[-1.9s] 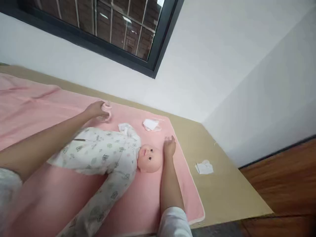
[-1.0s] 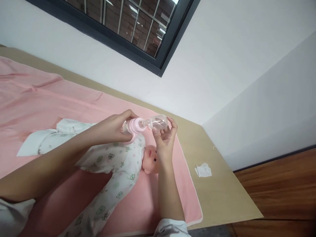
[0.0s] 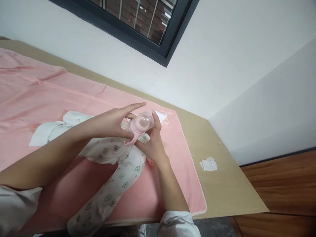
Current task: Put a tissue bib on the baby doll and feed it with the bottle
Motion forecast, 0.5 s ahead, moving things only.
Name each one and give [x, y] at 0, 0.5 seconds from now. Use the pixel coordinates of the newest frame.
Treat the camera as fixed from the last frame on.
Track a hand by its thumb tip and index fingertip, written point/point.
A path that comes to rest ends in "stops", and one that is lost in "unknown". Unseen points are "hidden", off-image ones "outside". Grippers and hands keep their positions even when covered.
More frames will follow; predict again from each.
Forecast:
baby bottle with pink handles: [138, 128] [165, 122]
clear plastic bottle cap: [146, 120] [177, 119]
left hand: [133, 135]/[143, 103] [136, 123]/[143, 106]
right hand: [127, 143]/[149, 111] [155, 127]/[180, 110]

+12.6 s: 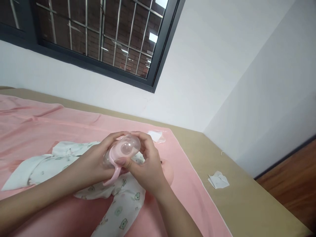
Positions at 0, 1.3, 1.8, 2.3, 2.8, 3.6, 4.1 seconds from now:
baby bottle with pink handles: [118, 155] [110, 142] [91, 122] [106, 122] [108, 127] stops
clear plastic bottle cap: [130, 145] [172, 128] [178, 152] [177, 154] [177, 154] hidden hidden
left hand: [124, 161]/[126, 135] [105, 146]/[117, 135] [108, 129]/[97, 119] [116, 127]/[108, 119] [111, 131]/[107, 126] [114, 126]/[96, 114] [153, 146]/[150, 143]
right hand: [113, 161]/[129, 132] [170, 130]/[175, 120] [176, 151]/[180, 146] [184, 149]/[184, 148] [188, 150]/[186, 148] [172, 150]/[168, 147] [172, 151]/[168, 148]

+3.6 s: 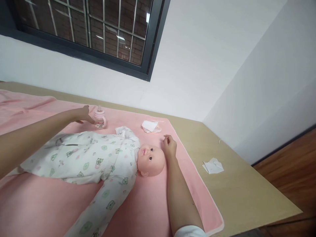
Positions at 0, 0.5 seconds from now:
left hand: [105, 115]/[87, 105] [145, 134]/[144, 132]

